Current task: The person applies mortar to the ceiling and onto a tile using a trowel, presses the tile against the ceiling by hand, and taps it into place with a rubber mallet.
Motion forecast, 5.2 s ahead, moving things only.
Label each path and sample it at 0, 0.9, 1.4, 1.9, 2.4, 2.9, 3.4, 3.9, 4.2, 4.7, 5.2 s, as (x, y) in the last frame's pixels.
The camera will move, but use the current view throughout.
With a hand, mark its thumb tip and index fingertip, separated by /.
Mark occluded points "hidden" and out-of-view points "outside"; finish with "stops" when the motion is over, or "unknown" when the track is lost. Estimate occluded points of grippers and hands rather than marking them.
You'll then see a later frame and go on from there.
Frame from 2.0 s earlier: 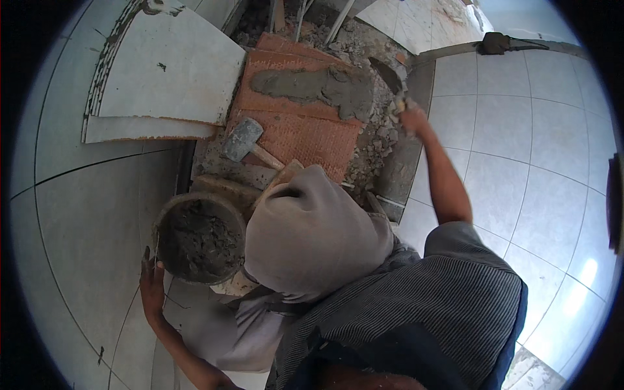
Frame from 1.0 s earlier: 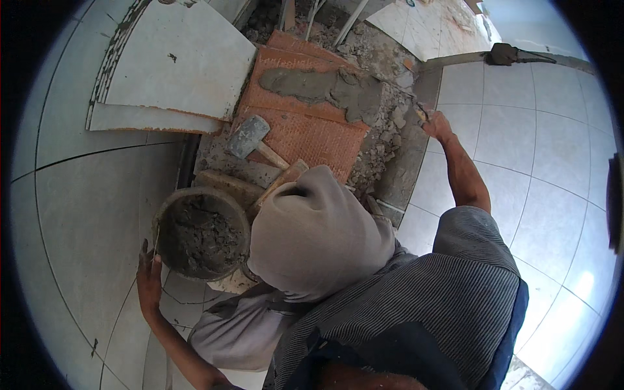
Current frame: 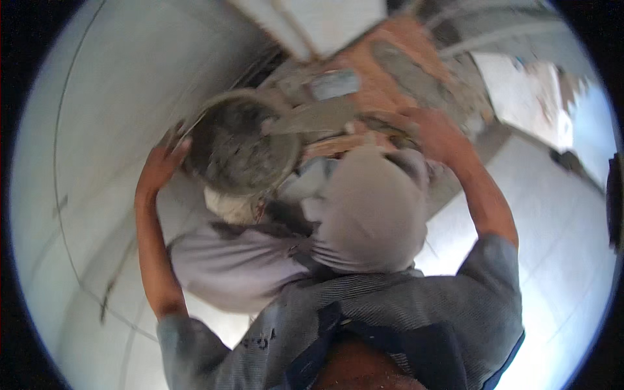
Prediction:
pointed trowel with wooden handle: (330, 116) (459, 135) (465, 138) (462, 138) (450, 139) (446, 139) (447, 145) (450, 138) (454, 140) (422, 114) (435, 120)
right hand: (407, 142)/(395, 115) (430, 151)/(438, 149) (433, 151)/(447, 154) (426, 154)/(442, 157) (417, 156)/(430, 153) (414, 153)/(423, 156) (436, 158)/(431, 160) (421, 154)/(424, 155) (437, 160)/(432, 157) (421, 135)/(410, 137) (434, 138)/(423, 140)

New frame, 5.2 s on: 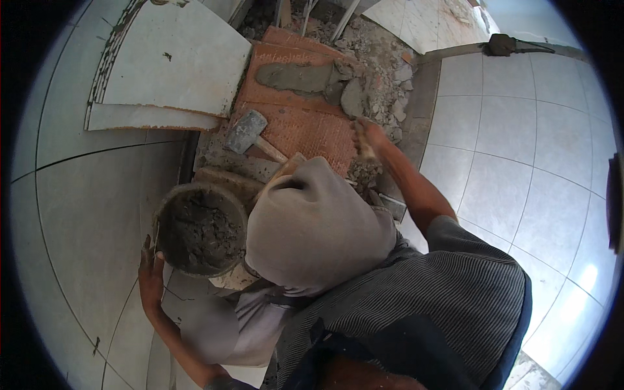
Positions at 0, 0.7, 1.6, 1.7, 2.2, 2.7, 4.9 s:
pointed trowel with wooden handle: (354, 103) (358, 95) (355, 96) (364, 98) (337, 104) (372, 107) (299, 87)
right hand: (363, 119)/(355, 127) (353, 118)/(347, 124) (362, 114)/(358, 124) (363, 114)/(356, 122) (352, 137)/(349, 133) (401, 128)/(394, 112) (307, 106)/(306, 116)

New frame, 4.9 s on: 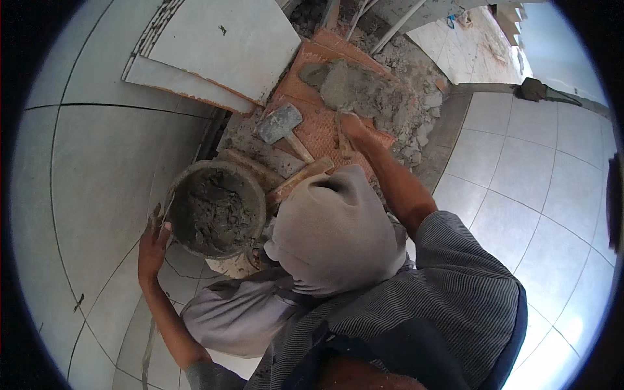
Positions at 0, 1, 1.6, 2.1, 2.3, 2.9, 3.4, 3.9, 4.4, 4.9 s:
pointed trowel with wooden handle: (336, 93) (337, 80) (357, 110) (369, 103) (366, 93) (377, 110) (370, 91) (329, 87) (332, 92) (362, 86)
right hand: (341, 113)/(337, 122) (358, 96)/(358, 93) (367, 138)/(366, 133) (390, 123)/(388, 114) (388, 114)/(389, 107) (372, 143)/(377, 141) (347, 118)/(346, 117) (338, 105)/(342, 111) (351, 114)/(356, 116) (382, 103)/(386, 101)

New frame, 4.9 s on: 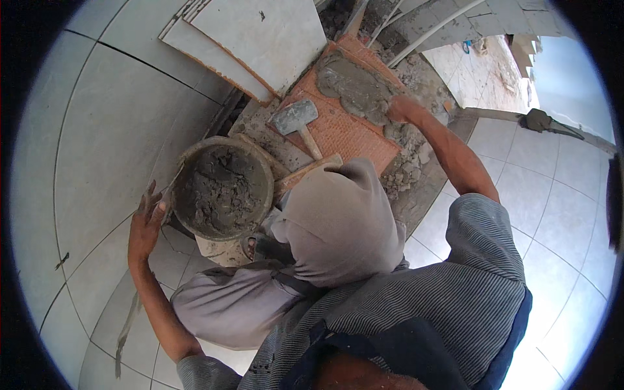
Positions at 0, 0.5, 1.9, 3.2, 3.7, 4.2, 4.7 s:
pointed trowel with wooden handle: (371, 96) (376, 117) (383, 124) (399, 134) (396, 120) (357, 97) (351, 89)
right hand: (388, 113)/(393, 112) (392, 145)/(393, 139) (376, 145)/(377, 142) (400, 162)/(399, 161) (395, 135)/(390, 141) (357, 114)/(355, 124) (363, 102)/(367, 113)

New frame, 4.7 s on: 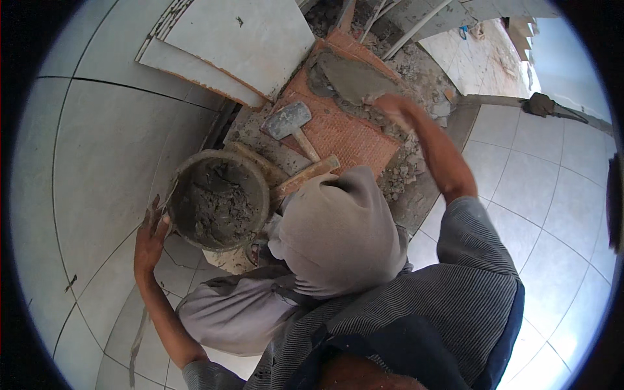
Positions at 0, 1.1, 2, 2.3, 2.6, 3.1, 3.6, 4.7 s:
pointed trowel with wooden handle: (350, 84) (259, 161) (243, 187) (322, 119) (367, 92) (335, 91) (340, 90) (403, 127)
left hand: (167, 214)/(157, 196) (172, 210)/(162, 194) (165, 215)/(166, 221) (165, 214)/(167, 217) (166, 216)/(166, 219) (165, 218)/(166, 222) (163, 219)/(167, 214) (164, 215)/(168, 212)
right hand: (364, 97)/(368, 108) (314, 148)/(299, 137) (294, 164)/(284, 158) (358, 137)/(350, 123) (368, 133)/(369, 128) (332, 111)/(330, 119) (330, 113)/(328, 116) (393, 143)/(389, 147)

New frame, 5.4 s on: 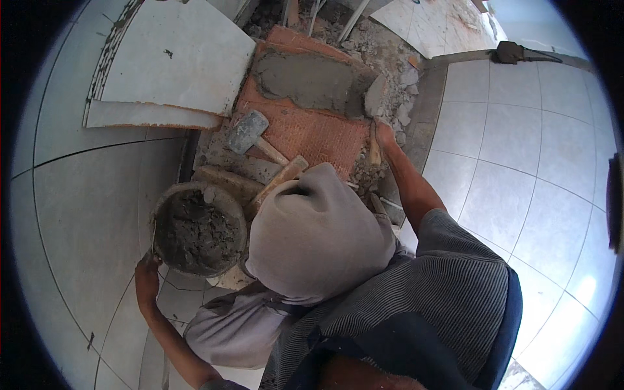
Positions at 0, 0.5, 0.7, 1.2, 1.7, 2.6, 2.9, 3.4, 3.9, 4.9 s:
pointed trowel with wooden handle: (375, 101) (328, 90) (309, 83) (275, 87) (204, 209) hidden hidden hidden hidden hidden
left hand: (154, 257)/(157, 254) (155, 255)/(158, 251) (156, 255)/(157, 250) (156, 256)/(157, 249) (161, 250)/(161, 252) (164, 267)/(147, 251) unknown
right hand: (369, 119)/(365, 119) (325, 108)/(321, 116) (309, 101)/(305, 111) (289, 91)/(284, 106) (243, 181)/(240, 165) unknown

